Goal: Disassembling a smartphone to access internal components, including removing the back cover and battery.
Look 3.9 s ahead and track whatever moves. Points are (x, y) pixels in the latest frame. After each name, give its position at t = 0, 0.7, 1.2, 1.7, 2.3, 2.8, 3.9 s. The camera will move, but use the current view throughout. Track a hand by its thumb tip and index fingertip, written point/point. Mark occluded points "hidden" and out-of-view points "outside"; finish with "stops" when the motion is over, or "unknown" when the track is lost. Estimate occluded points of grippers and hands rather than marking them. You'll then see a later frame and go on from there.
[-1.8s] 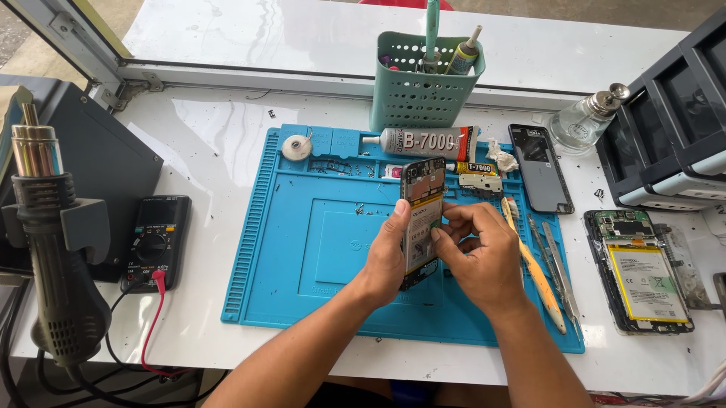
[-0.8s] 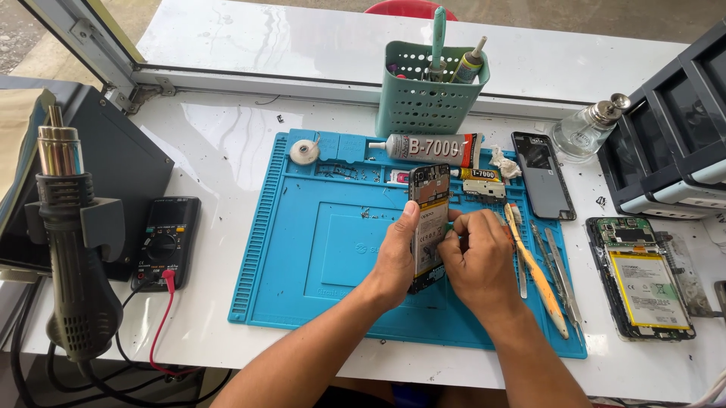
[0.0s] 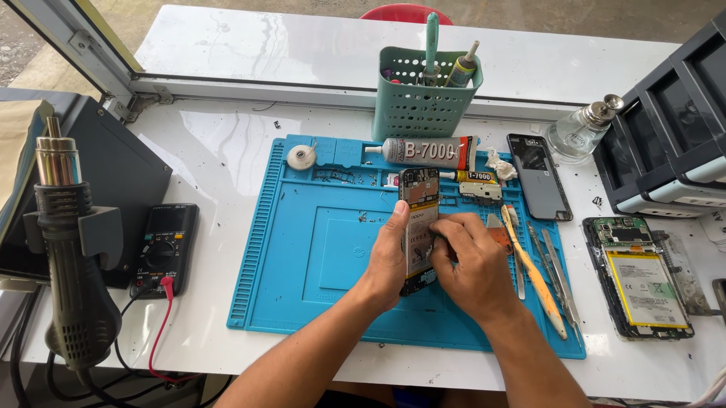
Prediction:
opened smartphone chassis: (420, 231) (420, 232) (421, 233) (423, 234) (415, 231) (414, 232) (449, 245)
silver battery with yellow edges: (421, 239) (421, 240) (422, 240) (424, 242) (418, 239) (417, 239) (461, 251)
left hand: (406, 201)/(438, 203) (410, 199)/(436, 203) (411, 199)/(438, 206) (415, 197)/(441, 208) (423, 202)/(442, 220) (423, 208)/(437, 220) (366, 187)/(448, 218)
right hand: (441, 236)/(431, 225) (438, 231)/(438, 225) (442, 237)/(440, 226) (446, 242)/(440, 229) (446, 235)/(440, 221) (449, 232)/(448, 221) (491, 212)/(477, 224)

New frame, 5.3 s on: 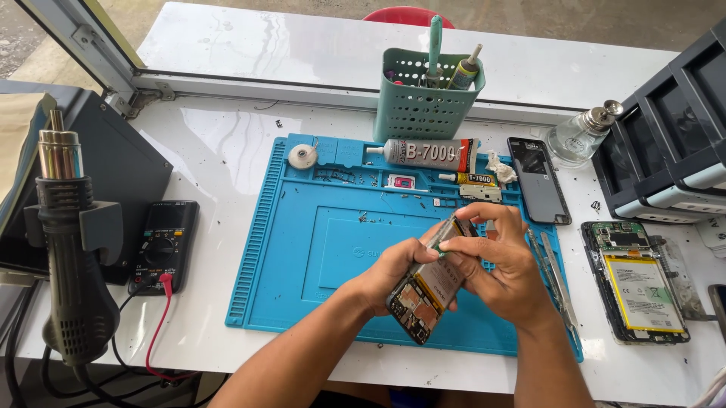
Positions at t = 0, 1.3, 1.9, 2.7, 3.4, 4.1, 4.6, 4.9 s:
opened smartphone chassis: (433, 279) (434, 260) (436, 261) (429, 265) (429, 266) (429, 254) (414, 242) (413, 241)
silver battery with yellow edges: (442, 267) (441, 251) (442, 252) (434, 257) (433, 259) (457, 247) (460, 238) (459, 240)
left hand: (432, 263)/(460, 226) (445, 272)/(450, 199) (445, 258)/(454, 202) (444, 229)/(454, 265) (438, 226)/(449, 266) (442, 212)/(443, 229) (407, 197)/(426, 205) (403, 195)/(430, 208)
right hand: (451, 254)/(443, 249) (439, 241)/(442, 270) (443, 242)/(448, 284) (428, 243)/(433, 284) (430, 249)/(438, 277) (465, 243)/(482, 271) (458, 232)/(482, 207) (463, 231)/(465, 212)

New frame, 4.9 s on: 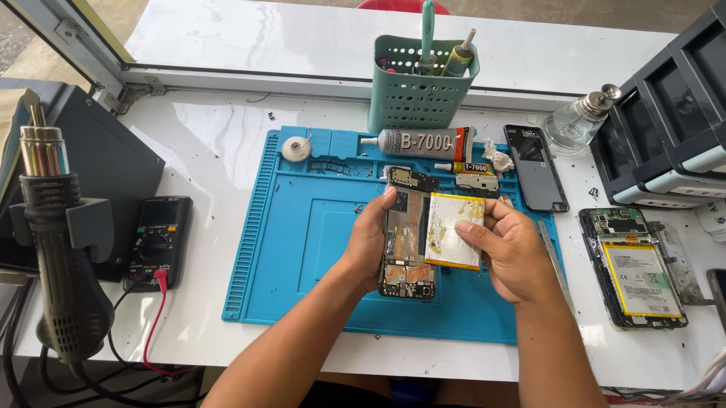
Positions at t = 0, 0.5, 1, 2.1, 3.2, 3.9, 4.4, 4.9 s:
opened smartphone chassis: (408, 233) (409, 235) (410, 238) (409, 240) (413, 248) stops
left hand: (396, 187)/(425, 199) (393, 189)/(420, 201) (399, 188)/(424, 200) (403, 194)/(431, 207) (418, 198)/(438, 212) (424, 195)/(442, 209) (420, 195)/(440, 210) (421, 199)/(441, 215)
right hand: (458, 222)/(461, 203) (472, 215)/(477, 199) (468, 218)/(476, 199) (465, 219)/(474, 202) (467, 214)/(473, 196) stops

